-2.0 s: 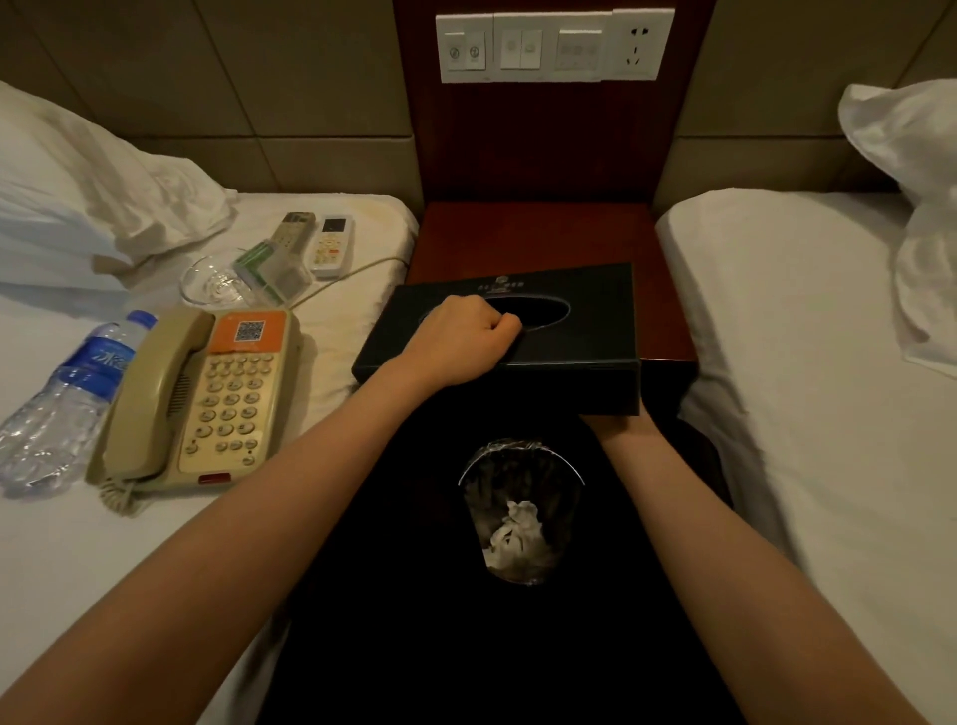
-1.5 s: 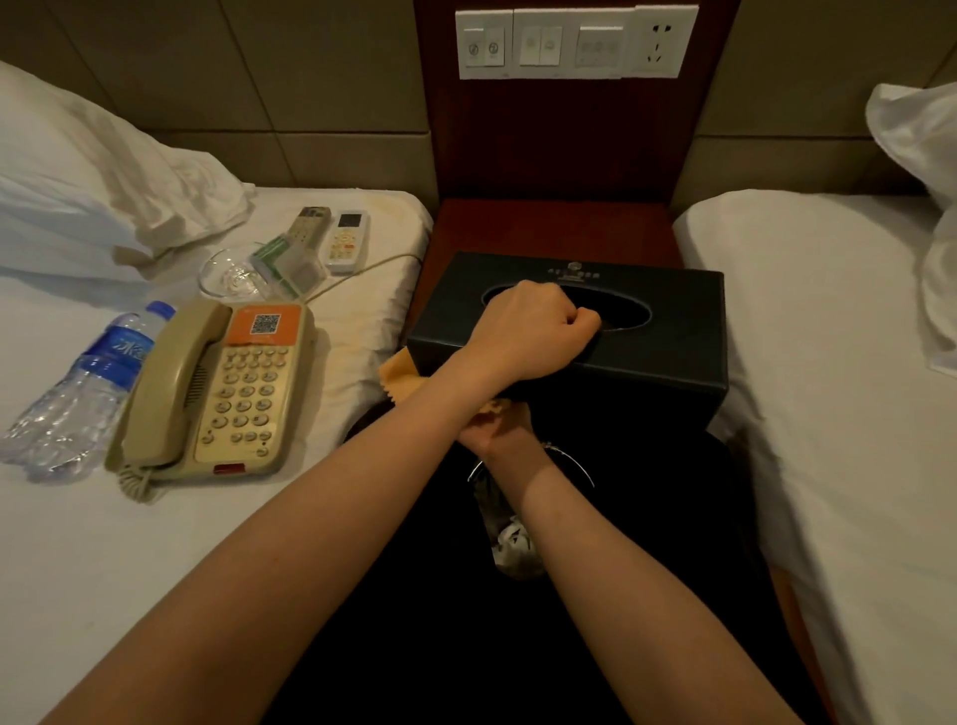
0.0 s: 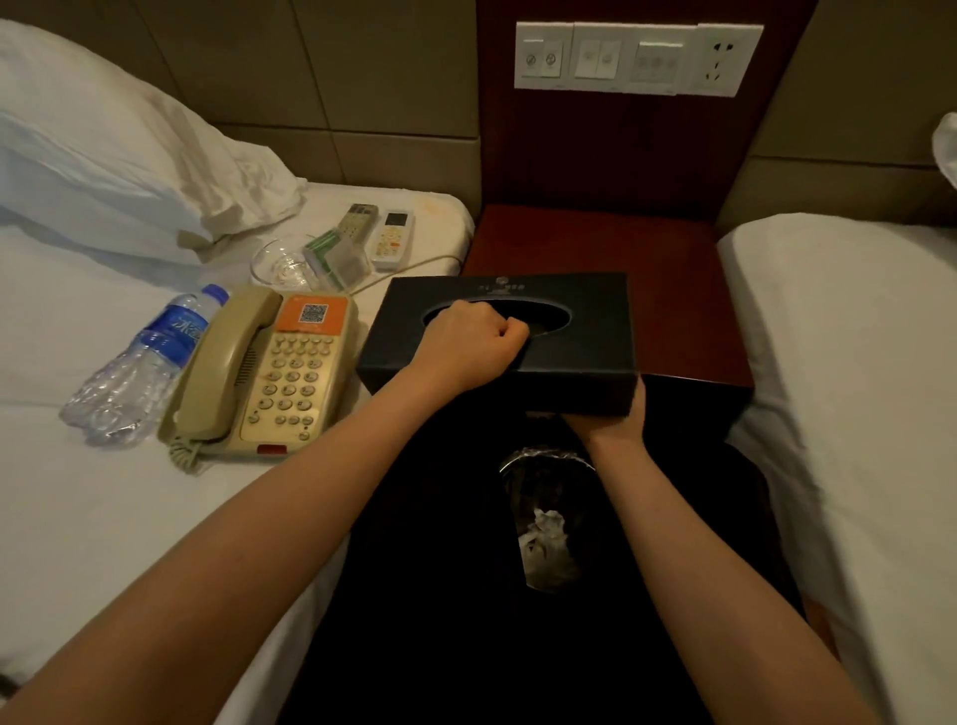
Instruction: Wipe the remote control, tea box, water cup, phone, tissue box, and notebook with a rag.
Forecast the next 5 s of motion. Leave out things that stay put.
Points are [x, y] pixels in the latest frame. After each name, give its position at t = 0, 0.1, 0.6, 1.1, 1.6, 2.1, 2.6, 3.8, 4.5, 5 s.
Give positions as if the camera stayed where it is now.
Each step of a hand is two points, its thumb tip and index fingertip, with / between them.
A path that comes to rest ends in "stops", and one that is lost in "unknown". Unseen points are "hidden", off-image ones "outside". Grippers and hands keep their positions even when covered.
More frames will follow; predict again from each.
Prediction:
black tissue box: [501, 336] [472, 318] [299, 312] [142, 395] [80, 535] [121, 532] [130, 531] stops
orange rag: hidden [579, 386] [453, 346] [337, 361] [271, 485] [158, 504] outside [480, 360] [572, 435] [567, 472]
left hand: [515, 315]/[484, 353] [487, 297]/[462, 341] [312, 279]/[298, 336] [148, 370]/[107, 435] [64, 512]/[19, 571] [28, 499]/[34, 493] outside [494, 358]/[502, 363] [566, 427]/[566, 444] [579, 405]/[584, 402]
right hand: [587, 353]/[553, 351] [613, 328]/[570, 319] [403, 269]/[421, 285] [265, 321]/[300, 324] [194, 462]/[227, 430] [71, 469]/[83, 466] outside [470, 334]/[478, 319] [577, 400]/[558, 407] [574, 417]/[561, 435]

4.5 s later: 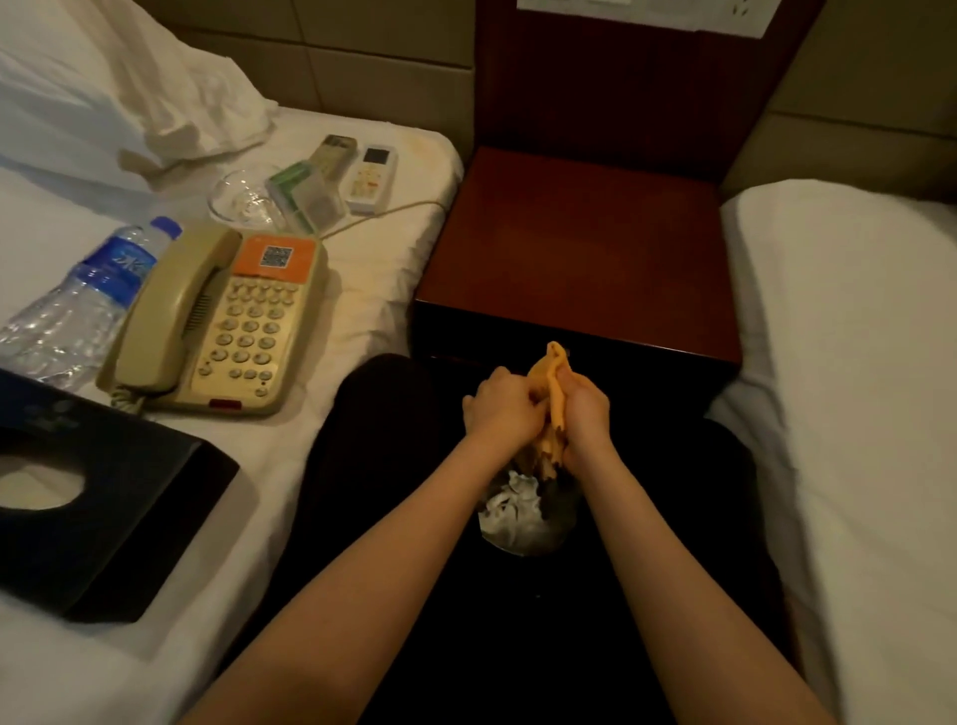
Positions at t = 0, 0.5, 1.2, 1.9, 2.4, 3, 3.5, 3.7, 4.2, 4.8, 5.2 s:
orange rag: [550, 404] [542, 441] [529, 428] [533, 428] [407, 367] [62, 443] outside outside outside [70, 400] [333, 294]
black pen: hidden hidden [509, 367] [492, 350] [283, 318] outside outside stops
notepad in black holder: outside outside outside outside outside outside outside outside outside outside [235, 355]
left hand: [545, 395]/[544, 413] [560, 373]/[565, 370] [506, 342]/[500, 346] [479, 323]/[492, 338] [284, 267]/[294, 281] outside outside outside outside outside [117, 291]/[146, 303]
right hand: [559, 367]/[538, 373] [555, 384]/[539, 403] [524, 378]/[519, 394] [546, 371]/[533, 401] [417, 306]/[408, 342] [12, 356]/outside outside outside outside outside/[36, 349] [297, 239]/[306, 259]

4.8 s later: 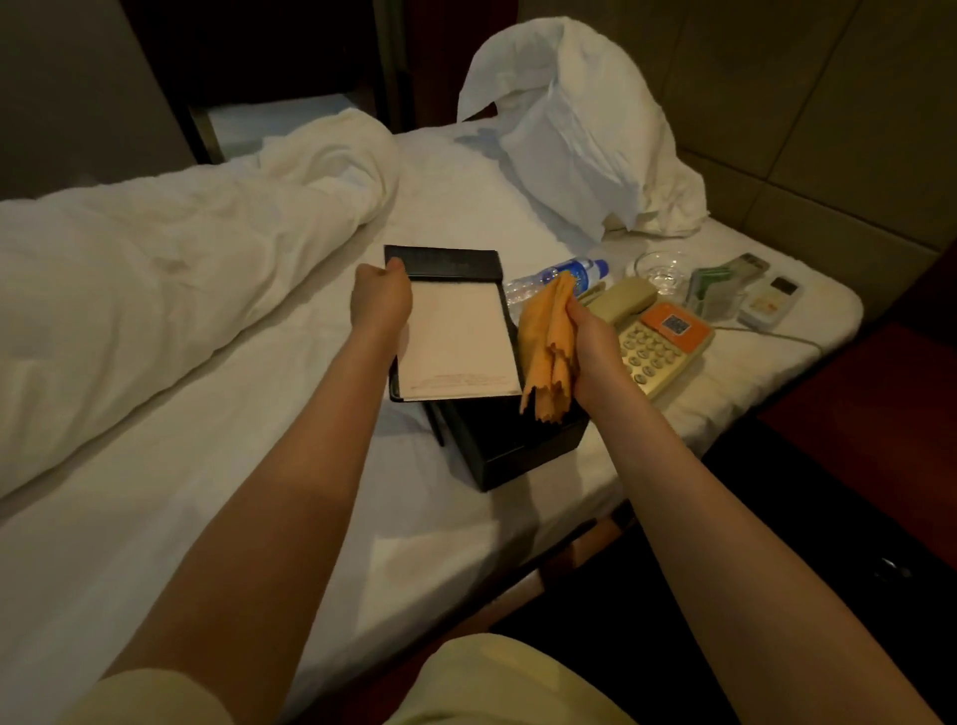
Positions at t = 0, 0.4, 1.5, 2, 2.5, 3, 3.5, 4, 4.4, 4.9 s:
orange rag: [547, 347] [751, 380] [931, 564] [930, 544] [926, 568] [899, 555] [911, 591] [929, 622] outside [897, 579]
notepad in black holder: [453, 324] [666, 381] [839, 623] [843, 611] [842, 608] [846, 599] [846, 569] [840, 552] [848, 591] [830, 573]
left hand: [390, 258]/[389, 271] [618, 303]/[614, 316] [840, 536]/[830, 529] [843, 541]/[840, 526] [836, 538]/[832, 524] [827, 521]/[816, 506] [817, 513]/[804, 495] [802, 497]/[786, 480] [806, 509]/[793, 498] [901, 545]/[782, 507]
right hand: [559, 294]/[548, 310] [758, 330]/[747, 345] [870, 540]/[878, 518] [884, 520]/[890, 505] [887, 540]/[893, 529] [861, 533]/[868, 518] [870, 568]/[885, 556] [883, 601]/[899, 589] outside [901, 529]/[887, 545]

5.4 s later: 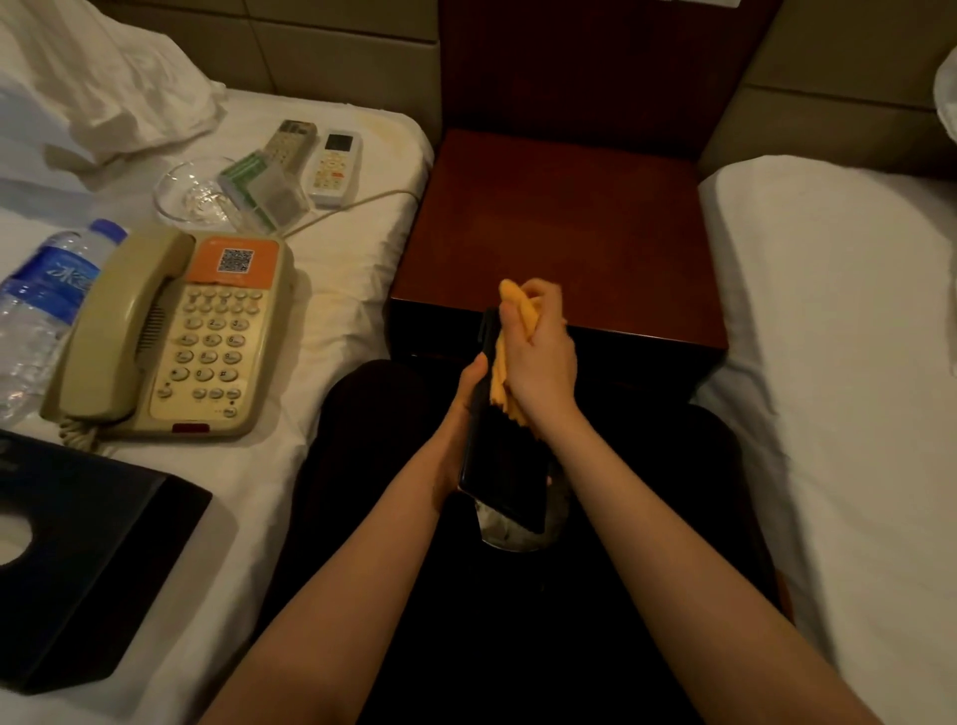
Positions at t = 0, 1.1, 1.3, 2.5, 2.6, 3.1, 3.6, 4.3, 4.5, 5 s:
orange rag: [511, 344] [542, 390] [529, 425] [507, 469] [492, 444] [412, 386] [159, 475] outside outside outside
notepad in black holder: [502, 433] [499, 414] [486, 405] [451, 381] [435, 367] [304, 284] outside outside outside outside
left hand: [521, 354]/[545, 364] [480, 373]/[533, 369] [470, 365]/[527, 369] [468, 337]/[493, 366] [443, 328]/[499, 376] [239, 204]/[226, 258] outside outside outside outside
right hand: [508, 295]/[517, 286] [524, 340]/[531, 355] [498, 389]/[506, 391] [487, 394]/[491, 417] [457, 367]/[460, 391] [338, 320]/[343, 307] [6, 437]/[4, 418] outside outside outside

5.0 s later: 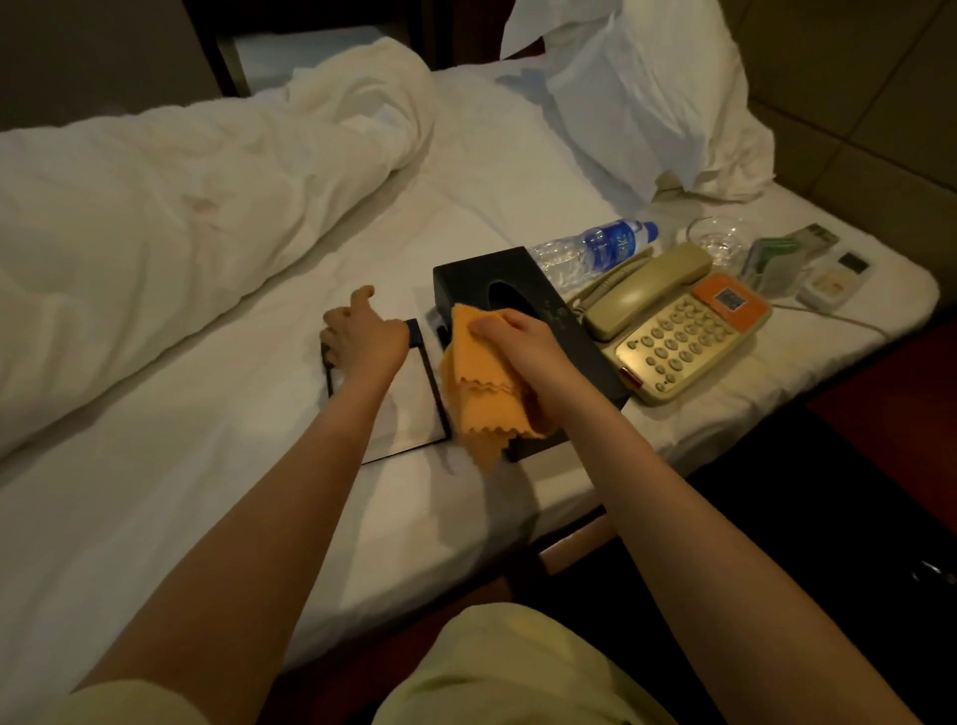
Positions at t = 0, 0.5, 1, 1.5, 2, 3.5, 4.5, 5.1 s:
orange rag: [486, 386] [718, 361] outside outside outside outside outside outside
left hand: [387, 331]/[366, 288] [710, 303]/[705, 327] [937, 442]/[956, 443] outside outside outside outside outside
right hand: [470, 318]/[474, 319] [770, 293]/[736, 290] outside outside outside outside outside outside

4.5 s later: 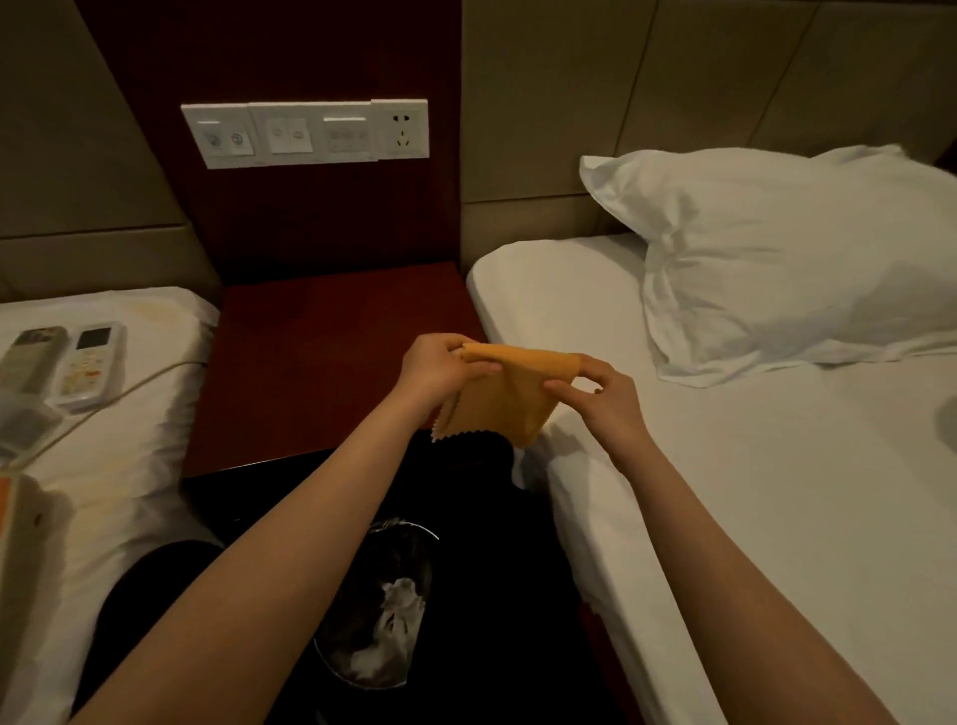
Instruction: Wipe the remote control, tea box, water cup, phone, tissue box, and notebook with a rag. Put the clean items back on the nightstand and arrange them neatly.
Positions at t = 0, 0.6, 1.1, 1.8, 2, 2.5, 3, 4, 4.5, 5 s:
orange rag: [505, 392] [655, 412] [667, 431] [660, 428] [660, 428] hidden hidden hidden hidden hidden
beige corded telephone: [15, 561] [15, 561] [15, 561] [15, 561] [15, 561] [15, 561] [15, 561] outside [159, 402] [221, 307]
left hand: [504, 361]/[491, 356] [637, 372]/[623, 377] [631, 416]/[613, 391] [385, 333]/[384, 319] [296, 343]/[297, 330] [52, 446]/[55, 426] outside [16, 521]/[4, 564] [172, 387]/[171, 439] [223, 313]/[214, 343]
right hand: [543, 378]/[557, 360] [671, 402]/[692, 376] [696, 414]/[709, 379] [445, 334]/[441, 316] [355, 336]/[349, 318] [138, 433]/[127, 417] [7, 582]/[33, 567] [169, 539]/[165, 525] [280, 415]/[282, 410] [308, 332]/[310, 332]

